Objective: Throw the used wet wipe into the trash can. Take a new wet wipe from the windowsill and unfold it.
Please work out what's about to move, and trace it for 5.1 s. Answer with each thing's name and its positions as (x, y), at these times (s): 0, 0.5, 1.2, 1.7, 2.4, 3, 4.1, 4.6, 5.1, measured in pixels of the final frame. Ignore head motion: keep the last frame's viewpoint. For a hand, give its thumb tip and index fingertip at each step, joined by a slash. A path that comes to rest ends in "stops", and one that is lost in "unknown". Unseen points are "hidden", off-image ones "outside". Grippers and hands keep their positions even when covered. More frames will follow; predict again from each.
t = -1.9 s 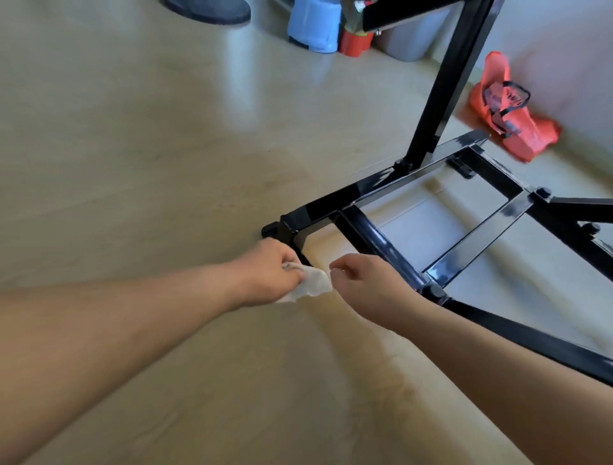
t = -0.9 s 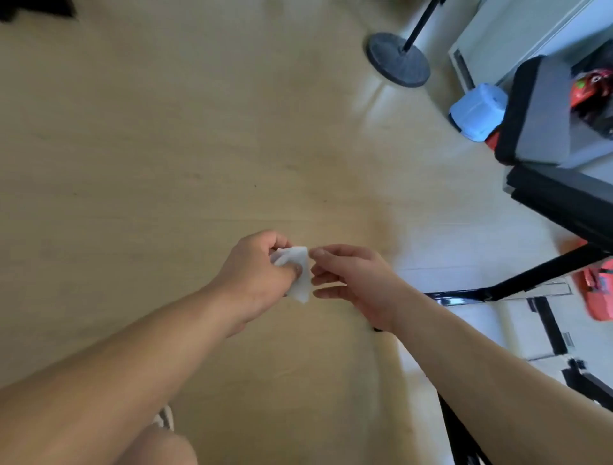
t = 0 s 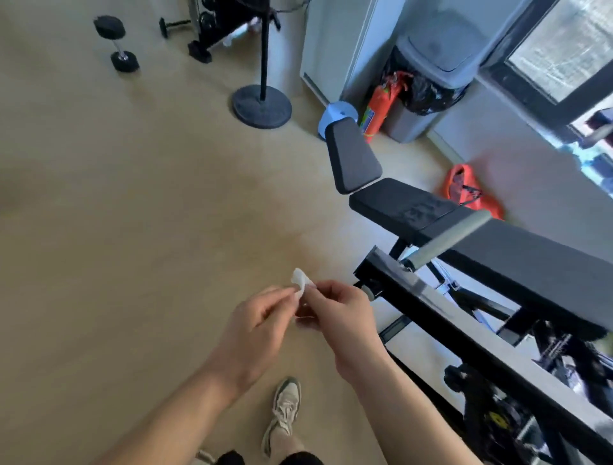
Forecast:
white wet wipe: (301, 282) (309, 122) (414, 54) (456, 46) (460, 31) (453, 52) hidden hidden hidden
left hand: (296, 297)/(316, 299) (313, 120)/(314, 118) (409, 56)/(419, 47) (452, 48)/(456, 43) (459, 32)/(462, 29) (449, 49)/(449, 53) (581, 60)/(580, 66) outside (596, 152)/(595, 157)
right hand: (303, 288)/(298, 297) (315, 120)/(311, 125) (419, 53)/(416, 52) (466, 46)/(458, 46) (471, 41)/(463, 43) (475, 44)/(473, 51) (597, 63)/(585, 69) outside outside/(612, 153)

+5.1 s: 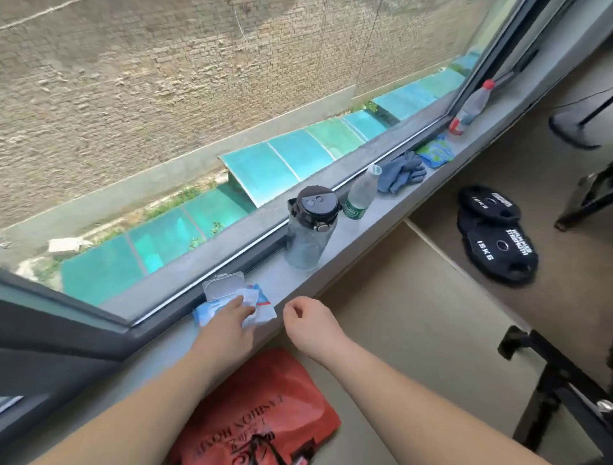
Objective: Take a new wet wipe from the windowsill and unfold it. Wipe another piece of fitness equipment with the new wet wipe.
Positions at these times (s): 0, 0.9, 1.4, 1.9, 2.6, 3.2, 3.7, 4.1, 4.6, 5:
white wet wipe: hidden (218, 295) (232, 299) outside hidden hidden hidden hidden hidden hidden
left hand: (255, 322)/(255, 307) (217, 299)/(216, 290) (210, 281)/(219, 278) outside unknown
right hand: (290, 307)/(285, 319) (242, 327)/(242, 309) (243, 295)/(246, 287) (608, 454)/outside unknown

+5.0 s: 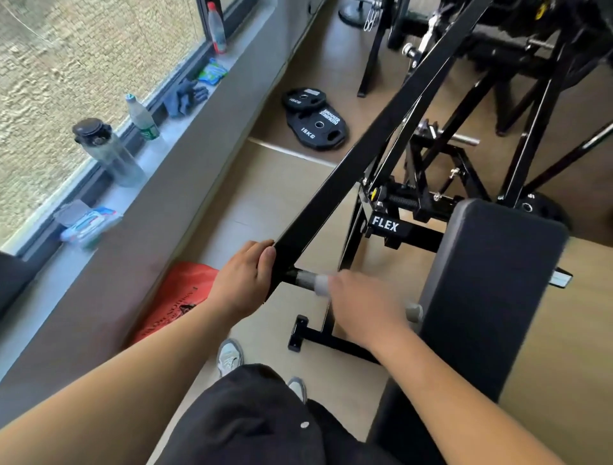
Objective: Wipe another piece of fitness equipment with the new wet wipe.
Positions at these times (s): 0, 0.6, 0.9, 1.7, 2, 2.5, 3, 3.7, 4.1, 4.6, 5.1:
white wet wipe: (324, 286) (302, 274) (356, 288) (340, 289) (298, 278) (324, 286) (349, 294) (396, 308) (349, 265) (299, 219) (295, 210)
left hand: (270, 247)/(277, 255) (268, 248)/(275, 245) (270, 249)/(278, 245) (270, 248)/(278, 245) (269, 248)/(275, 244) (268, 248)/(273, 244) (270, 248)/(278, 246) (270, 249)/(278, 248) (239, 256)/(235, 242) (227, 255)/(228, 246) (252, 235)/(259, 223)
right hand: (336, 278)/(342, 284) (310, 271)/(315, 278) (366, 282)/(371, 298) (347, 286)/(352, 291) (288, 276)/(302, 254) (291, 256)/(298, 274) (366, 283)/(362, 293) (327, 275)/(334, 292) (350, 260)/(336, 260) (285, 218)/(301, 191) (285, 217)/(319, 197)

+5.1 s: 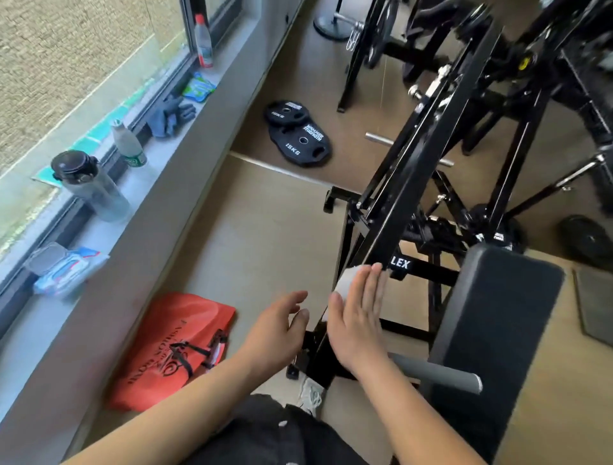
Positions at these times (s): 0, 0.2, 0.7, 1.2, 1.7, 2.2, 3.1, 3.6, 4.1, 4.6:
white wet wipe: (349, 281) (366, 256) (399, 191) (373, 244) (350, 302) (372, 239) (370, 262) (367, 277) (336, 310) (339, 326)
left hand: (303, 309)/(303, 290) (314, 285)/(314, 269) (344, 248)/(342, 235) (329, 266)/(332, 251) (316, 300)/(325, 284) (378, 254)/(368, 248) (376, 284)/(363, 243) (376, 301)/(356, 257) (348, 332)/(327, 294) (355, 366)/(346, 311)
right hand: (340, 291)/(371, 267) (356, 266)/(385, 246) (388, 201)/(416, 181) (364, 252)/(381, 226) (344, 300)/(339, 271) (397, 276)/(393, 254) (387, 304)/(390, 295) (382, 308)/(378, 313) (385, 310)/(376, 324) (383, 311)/(375, 330)

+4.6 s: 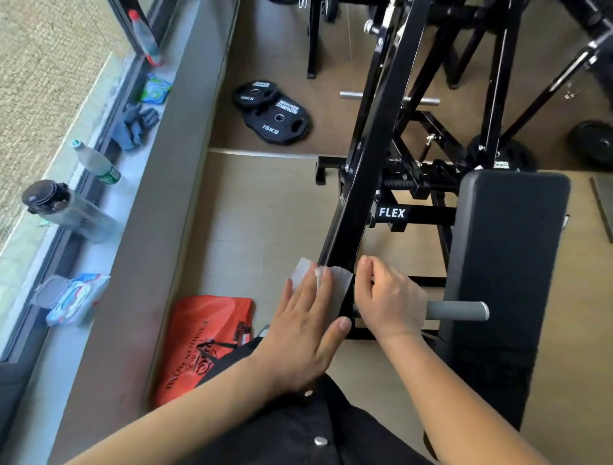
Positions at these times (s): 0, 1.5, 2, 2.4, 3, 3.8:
white wet wipe: (323, 285) (375, 157) (377, 109) (397, 51) outside (409, 11)
left hand: (345, 320)/(329, 269) (344, 154)/(374, 135) (347, 113)/(370, 92) (362, 51)/(381, 40) (376, 5)/(388, 3) (371, 21)/(384, 16)
right hand: (370, 261)/(366, 282) (372, 172)/(385, 156) (367, 134)/(395, 106) (390, 64)/(414, 51) outside/(426, 2) (401, 14)/(427, 10)

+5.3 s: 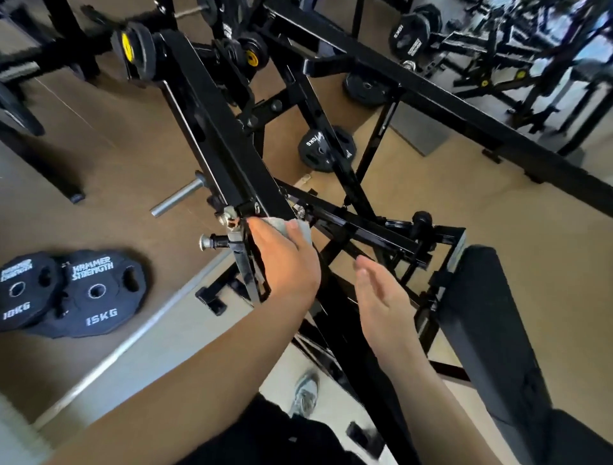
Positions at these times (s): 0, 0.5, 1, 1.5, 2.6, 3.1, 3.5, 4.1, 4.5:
white wet wipe: (287, 229) (332, 308) (411, 432) (419, 455) (301, 257) (259, 186) (219, 100) (175, 49) (174, 53)
left hand: (291, 221)/(258, 217) (345, 301)/(321, 294) (430, 431)/(391, 409) (442, 454)/(390, 420) (316, 253)/(328, 222) (246, 166)/(255, 132) (172, 126)/(183, 106) (150, 88)/(164, 62) (146, 87)/(156, 71)
right hand: (359, 273)/(356, 254) (416, 368)/(402, 346) (458, 439)/(435, 414) (480, 449)/(465, 409) (333, 260)/(322, 235) (268, 222)/(267, 180) (208, 123)/(221, 100) (177, 76)/(189, 47) (171, 91)/(176, 58)

